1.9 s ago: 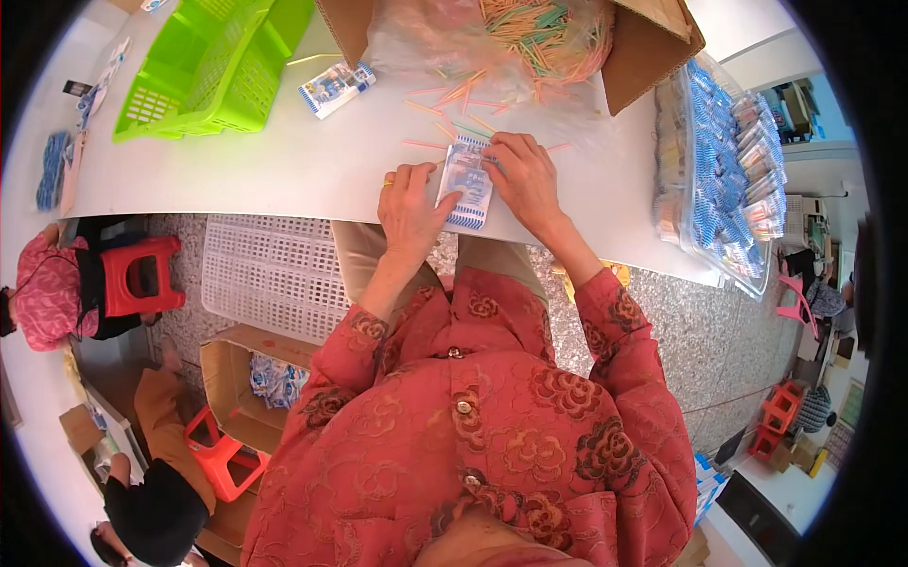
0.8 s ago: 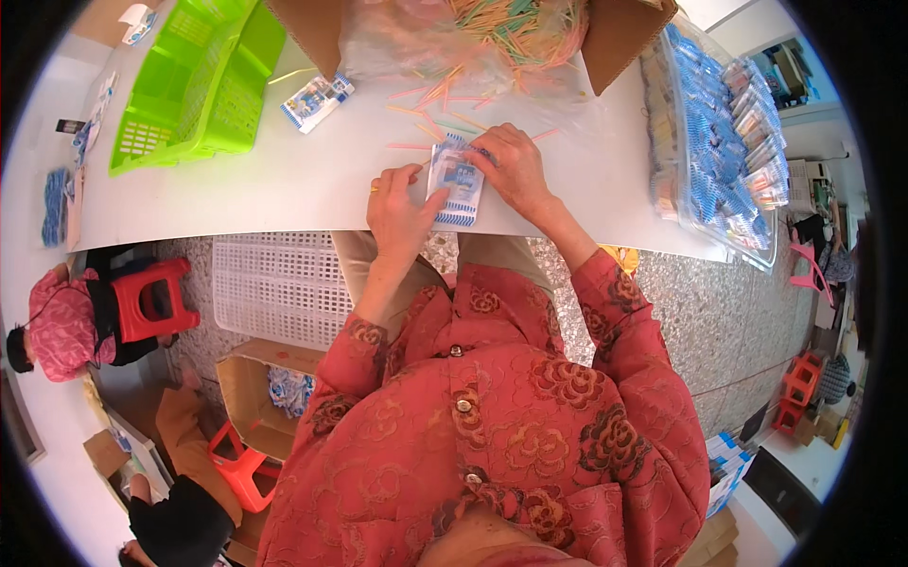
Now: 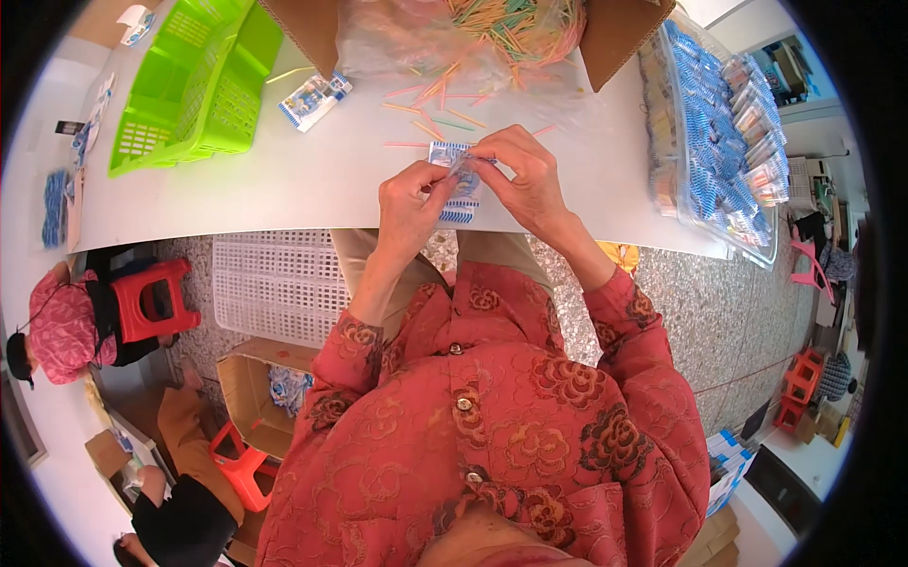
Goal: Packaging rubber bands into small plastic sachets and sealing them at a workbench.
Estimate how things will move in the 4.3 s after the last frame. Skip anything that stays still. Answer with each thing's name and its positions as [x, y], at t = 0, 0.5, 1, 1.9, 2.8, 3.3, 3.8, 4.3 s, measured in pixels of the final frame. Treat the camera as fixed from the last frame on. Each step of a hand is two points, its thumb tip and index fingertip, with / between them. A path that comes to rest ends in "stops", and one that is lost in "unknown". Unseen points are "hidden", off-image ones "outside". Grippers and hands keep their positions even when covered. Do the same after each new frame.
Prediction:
blue-and-white plastic sachet: [457, 173] [457, 184] [459, 202] [386, 200] [360, 67] outside [400, 93] [417, 152]
clear plastic liner bag: [437, 50] [437, 50] [437, 50] [436, 35] [437, 35] [427, 33] [441, 40] [422, 42]
left hand: [451, 182]/[449, 175] [445, 192]/[442, 191] [464, 213]/[459, 204] [388, 207]/[385, 194] [367, 15]/[363, 6] [334, 9]/[328, 4] [396, 100]/[394, 84] [421, 158]/[425, 138]
right hand: [477, 164]/[474, 154] [489, 190]/[485, 159] [472, 205]/[479, 198] [321, 45]/[320, 11] outside [539, 35]/[527, 27] outside [464, 13]/[455, 13]

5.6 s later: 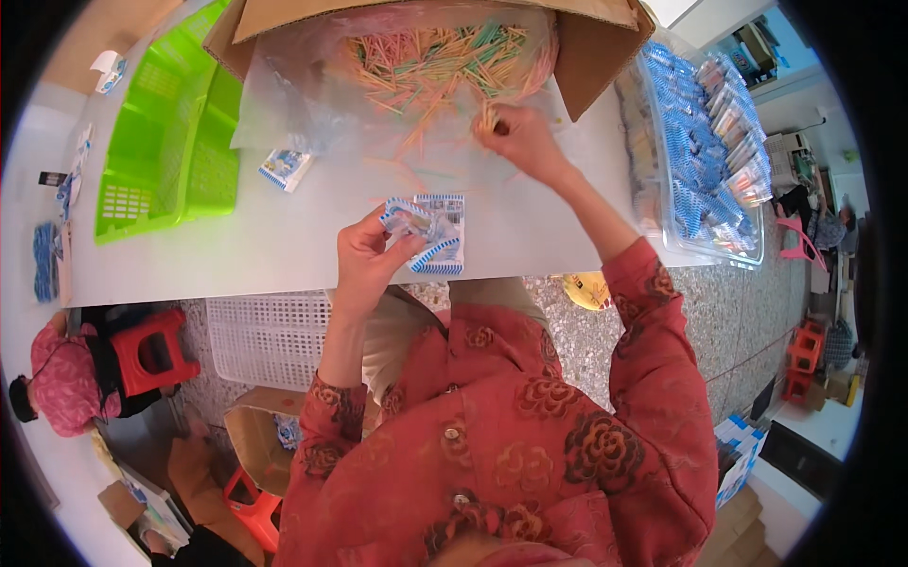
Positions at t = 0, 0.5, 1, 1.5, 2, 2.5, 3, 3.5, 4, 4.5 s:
blue-and-white plastic sachet: [418, 231] [433, 221] [454, 221] [460, 197] [463, 173] [458, 176] [454, 179] [372, 191] [392, 205] [395, 205]
bunch of thin colored sticks: [488, 119] [515, 147] [487, 175] [481, 166] [473, 157] [463, 169] [458, 174] [375, 192] [393, 202] [396, 202]
left hand: [419, 243]/[420, 223] [429, 232]/[427, 221] [446, 235]/[444, 224] [448, 210]/[448, 198] [457, 192]/[457, 181] [453, 194]/[451, 186] [449, 199]/[449, 183] [375, 211]/[371, 193] [388, 223]/[386, 207] [391, 224]/[390, 212]
right hand: [474, 134]/[479, 132] [495, 158]/[493, 160] [474, 201]/[468, 195] [472, 188]/[468, 179] [476, 125]/[455, 132] [485, 126]/[455, 135] [466, 148]/[443, 155] [479, 195]/[474, 182] [443, 170]/[449, 163] [442, 170]/[443, 167]

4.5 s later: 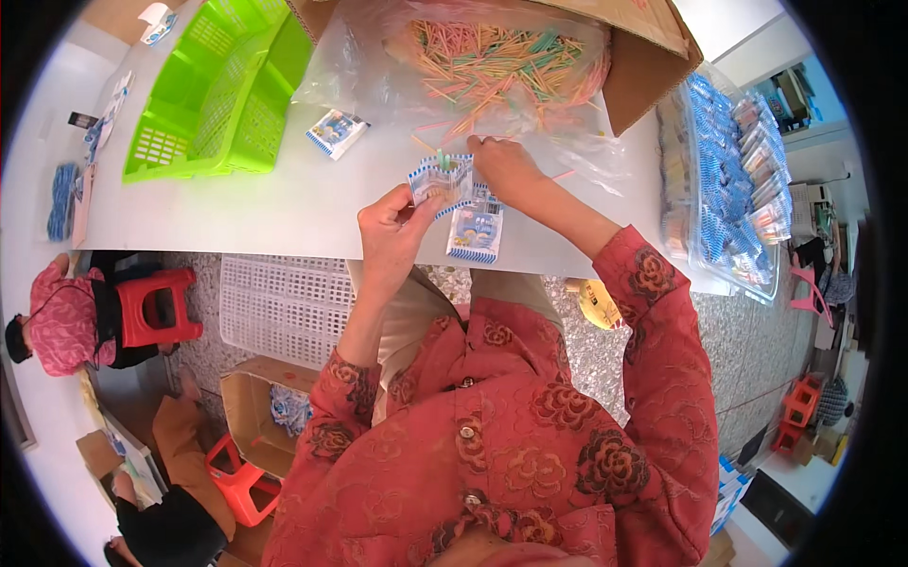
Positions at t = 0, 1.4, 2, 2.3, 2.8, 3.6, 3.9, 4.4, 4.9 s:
blue-and-white plastic sachet: [441, 184] [480, 179] [483, 182] [481, 172] [477, 159] [583, 191] [789, 235] [773, 235] [774, 234]
bunch of thin colored sticks: [443, 181] [481, 181] [485, 187] [484, 182] [483, 175] [578, 204] [768, 228] [759, 231] [772, 236]
left hand: [435, 202]/[435, 190] [472, 200]/[474, 188] [478, 198]/[481, 190] [467, 183]/[481, 179] [458, 180]/[472, 165] [507, 217]/[507, 197] [481, 207]/[486, 197] [444, 203]/[448, 197] [401, 201]/[400, 192]
right hand: [485, 163]/[486, 161] [509, 138]/[490, 133] [509, 147]/[484, 139] [509, 149]/[482, 137] [521, 168]/[520, 165] [602, 211]/[598, 183] [770, 221]/[773, 208] [762, 231]/[775, 225] [777, 239]/[794, 224]

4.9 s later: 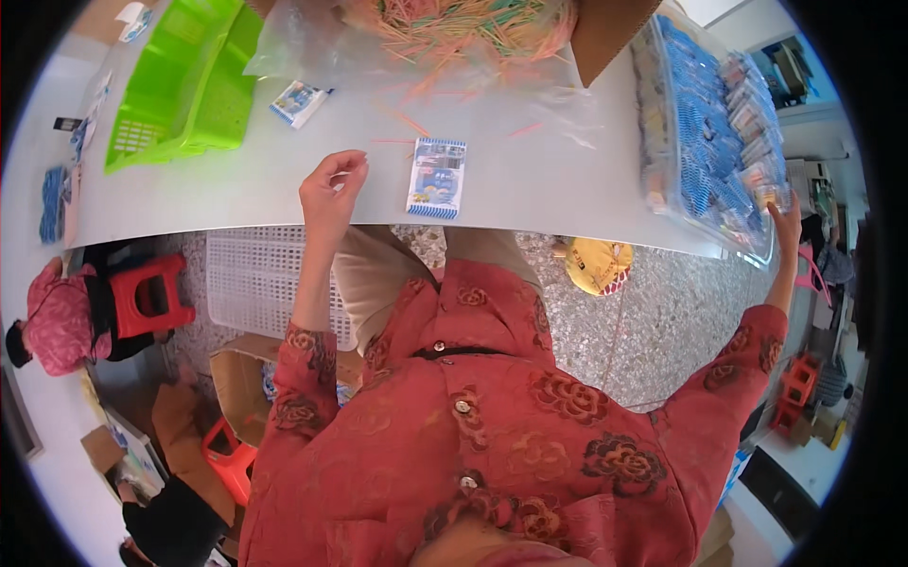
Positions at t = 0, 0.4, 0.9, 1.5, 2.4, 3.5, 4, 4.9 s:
blue-and-white plastic sachet: [437, 177] [437, 177] [437, 177] [437, 177] [431, 181] [450, 185] [485, 171] [443, 183]
left hand: [357, 168]/[357, 159] [363, 180]/[365, 173] [379, 177]/[369, 156] [433, 205]/[406, 164] [433, 203]/[407, 164] [428, 184]/[432, 188] [428, 163]/[415, 151] [445, 203]/[438, 204]
right hand: [771, 203]/[790, 188] [767, 189]/[775, 184] [777, 189]/[796, 173] [443, 173]/[442, 134] [446, 166]/[443, 157] [459, 175]/[464, 175] [503, 160]/[504, 161] [458, 177]/[453, 149]

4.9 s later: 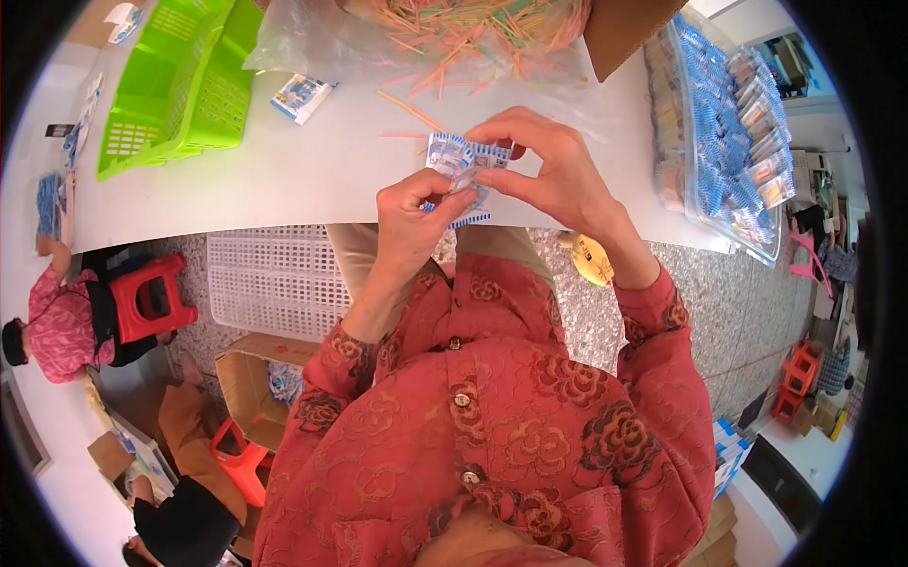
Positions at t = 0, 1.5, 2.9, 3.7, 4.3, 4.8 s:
blue-and-white plastic sachet: [457, 179] [376, 203] [400, 208] [423, 191] [470, 167] [468, 154]
bunch of thin colored sticks: hidden hidden hidden [484, 81] [510, 112] [499, 125]
left hand: [468, 198]/[460, 198] [379, 219]/[370, 219] [402, 221]/[395, 221] [421, 203]/[412, 201] [460, 183]/[448, 176] [464, 176]/[455, 173]
right hand: [486, 172]/[480, 143] [446, 106]/[430, 103] [434, 116]/[434, 99] [471, 91]/[476, 89] [497, 116]/[495, 114] [488, 133]/[490, 125]

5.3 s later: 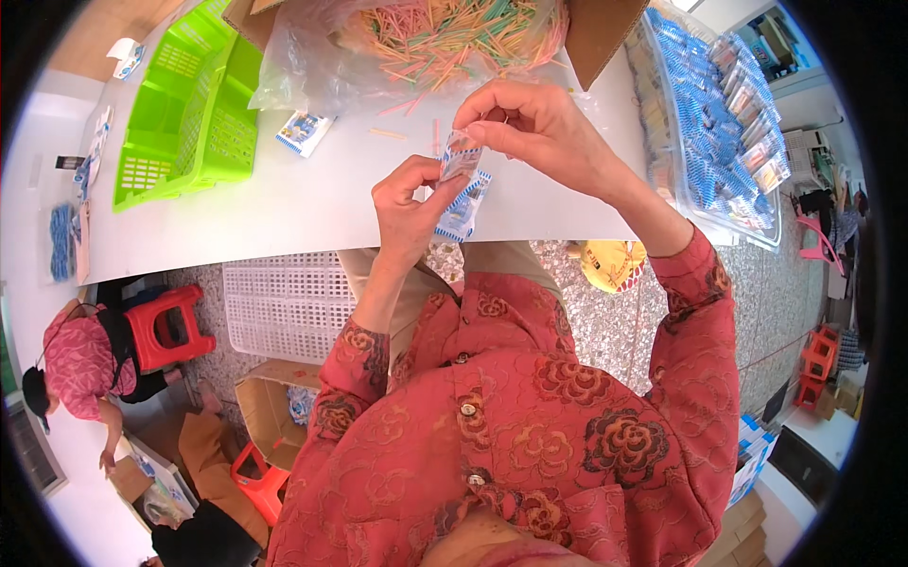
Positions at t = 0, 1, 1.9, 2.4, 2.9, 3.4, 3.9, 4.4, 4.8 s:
blue-and-white plastic sachet: [460, 160] [403, 157] [392, 187] [427, 179] [426, 182] [378, 213] [373, 208] [377, 207] [382, 209]
bunch of thin colored sticks: [464, 153] [403, 139] [395, 171] [436, 163] [433, 172] [381, 201] [374, 197] [379, 196] [386, 197]
left hand: [459, 181]/[452, 177] [404, 169]/[398, 161] [394, 200]/[387, 192] [422, 197]/[415, 189] [421, 203]/[413, 197] [382, 229]/[371, 220] [376, 223]/[363, 206] [379, 223]/[366, 202] [387, 224]/[374, 207]
right hand: [472, 137]/[465, 132] [505, 220]/[507, 213] [449, 145]/[452, 145] [429, 129]/[423, 125] [430, 172]/[415, 158] [437, 106]/[427, 103] [398, 106]/[401, 104] [395, 134]/[393, 131] [390, 151]/[377, 142]

